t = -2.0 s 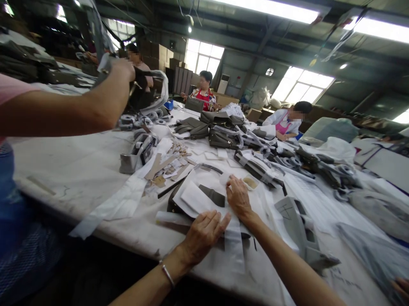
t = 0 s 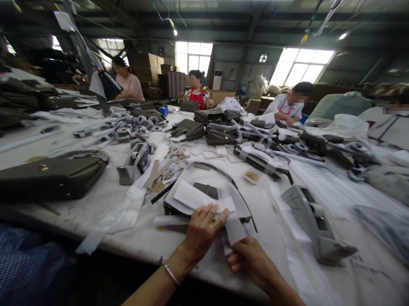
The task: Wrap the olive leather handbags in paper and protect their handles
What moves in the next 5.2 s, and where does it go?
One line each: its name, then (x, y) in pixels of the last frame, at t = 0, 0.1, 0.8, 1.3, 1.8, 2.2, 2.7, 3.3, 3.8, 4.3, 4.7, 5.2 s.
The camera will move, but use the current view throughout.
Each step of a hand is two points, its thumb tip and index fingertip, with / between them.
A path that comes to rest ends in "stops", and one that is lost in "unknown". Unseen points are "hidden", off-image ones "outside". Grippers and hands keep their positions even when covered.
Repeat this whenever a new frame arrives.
translucent white paper strip: (231, 218) (231, 218) (230, 220) (227, 214) (229, 222) (229, 222) (227, 215) (226, 218) (227, 223) (226, 216) (225, 209) (225, 205)
left hand: (217, 219)/(227, 210) (220, 222)/(229, 213) (220, 228)/(228, 219) (216, 229)/(229, 216) (225, 227)/(228, 224) (223, 221)/(228, 225) (226, 228)/(226, 226) (224, 229)/(227, 226) (224, 228)/(227, 226) (220, 229)/(225, 227) (222, 216)/(224, 206) (231, 235)/(230, 219)

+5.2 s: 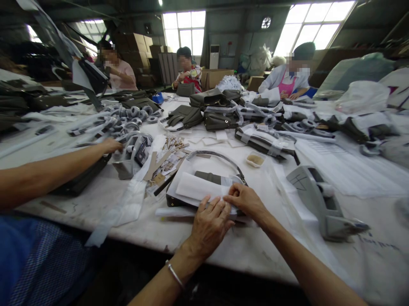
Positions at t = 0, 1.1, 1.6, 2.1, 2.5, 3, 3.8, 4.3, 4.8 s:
olive handbag with white paper wrapping: (206, 188) (206, 188) (206, 188) (206, 188) (206, 188) (206, 188) (206, 188) (205, 190) (218, 193)
translucent white paper strip: (227, 191) (230, 196) (230, 195) (228, 195) (228, 202) (228, 208) (229, 195) (227, 205) (237, 202)
piece of clear tape: hidden (350, 212) (360, 230) (279, 211) (223, 198) (223, 202) hidden hidden hidden
left hand: (233, 221)/(232, 206) (227, 213)/(233, 206) (229, 216)/(234, 206) (228, 215)/(233, 206) (228, 218)/(235, 205) (229, 218)/(236, 205) (228, 218)/(235, 206) (222, 214)/(221, 200) (199, 206)/(197, 190)
right hand: (226, 197)/(231, 197) (353, 203)/(350, 208) (365, 234)/(366, 240) unknown

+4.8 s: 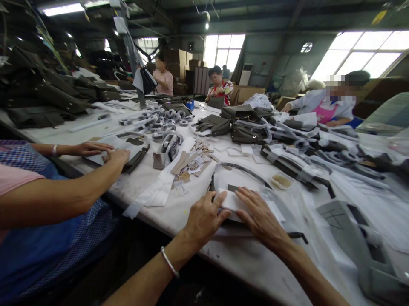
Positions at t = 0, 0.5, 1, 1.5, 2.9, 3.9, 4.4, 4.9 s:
olive handbag with white paper wrapping: (243, 202) (244, 211) (246, 211) (247, 210) (245, 207) (251, 205) (243, 208) (241, 205)
translucent white paper strip: (260, 217) (272, 216) (273, 217) (274, 216) (276, 217) (280, 219) (273, 222) (271, 218)
paper-wrapped strap: (200, 209) (200, 209) (200, 209) (224, 231) hidden hidden hidden hidden
left hand: (224, 209)/(223, 193) (229, 186)/(223, 189) (221, 185)/(221, 184) (217, 233)/(221, 227) (218, 217)/(227, 211) (220, 210)/(230, 201) (211, 215)/(223, 211) (210, 214)/(222, 209)
right hand: (239, 211)/(235, 194) (232, 219)/(229, 198) (230, 221)/(227, 200) (229, 219)/(228, 201) (233, 221)/(228, 206) (233, 215)/(228, 205) (277, 191)/(274, 183) (285, 187)/(287, 181)

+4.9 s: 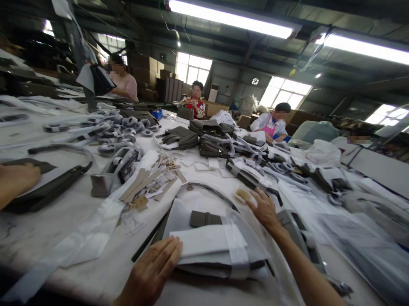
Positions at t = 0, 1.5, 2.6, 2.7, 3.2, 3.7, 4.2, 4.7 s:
olive handbag with white paper wrapping: (206, 238) (202, 239) (196, 242) (197, 243) (198, 237) (197, 240) (200, 237) (201, 244)
translucent white paper strip: (237, 247) (235, 253) (226, 244) (228, 245) hidden hidden hidden (230, 253)
translucent white paper strip: (262, 228) (285, 259) (172, 253) (176, 249) (182, 232) (188, 274) (178, 279) (168, 291)
left hand: (167, 260)/(184, 248) (167, 258)/(185, 247) (171, 261)/(182, 244) (174, 264)/(186, 249) (166, 264)/(184, 249) (171, 259)/(185, 243) (175, 262)/(187, 253) (170, 259)/(179, 248)
right hand: (248, 201)/(249, 195) (297, 252)/(292, 250) (186, 235)/(177, 205) (186, 236)/(180, 204) (196, 210)/(197, 193) (184, 230)/(178, 209) (182, 212)/(190, 187) (185, 275)/(177, 255)

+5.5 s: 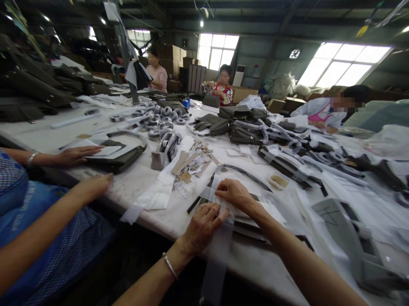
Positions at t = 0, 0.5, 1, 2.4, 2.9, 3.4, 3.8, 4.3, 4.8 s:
olive handbag with white paper wrapping: (242, 210) (241, 208) (241, 207) (243, 186) (249, 192) (264, 204) (258, 207) stops
translucent white paper strip: hidden hidden (272, 216) (250, 188) (262, 191) (289, 206) (291, 216) (290, 208) (289, 210)
translucent white paper strip: (222, 229) (221, 232) (225, 218) (199, 204) (211, 202) (233, 205) (242, 211) (240, 201) (242, 204)
paper-wrapped strap: hidden hidden hidden (240, 200) (241, 205) (264, 216) hidden hidden hidden
left hand: (220, 219)/(228, 212) (222, 219)/(233, 214) (221, 218)/(229, 211) (197, 209)/(201, 193) (203, 213)/(211, 195) (225, 210)/(237, 201) (233, 217)/(242, 209) (232, 215)/(242, 207) (233, 216)/(241, 211)
right hand: (218, 194)/(218, 193) (209, 193)/(210, 182) (239, 174)/(238, 173) unknown

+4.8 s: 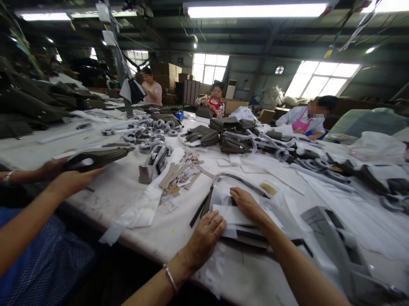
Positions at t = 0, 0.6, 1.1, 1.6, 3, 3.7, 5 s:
translucent white paper strip: (273, 221) (273, 224) (273, 224) (272, 221) (276, 232) (275, 232) (274, 227)
translucent white paper strip: (230, 217) (228, 216) (227, 214) (221, 210) (224, 221) (225, 227) (226, 226)
left hand: (219, 231)/(228, 225) (219, 232)/(230, 226) (218, 231)/(228, 222) (212, 227)/(225, 213) (221, 231)/(228, 227) (219, 238)/(229, 230) (224, 238)/(226, 239)
right hand: (229, 194)/(225, 195) (231, 201)/(225, 193) (231, 204)/(221, 199) (227, 209)/(218, 210) (217, 281)/(212, 279) (231, 236)/(224, 235) (239, 250)/(234, 249)

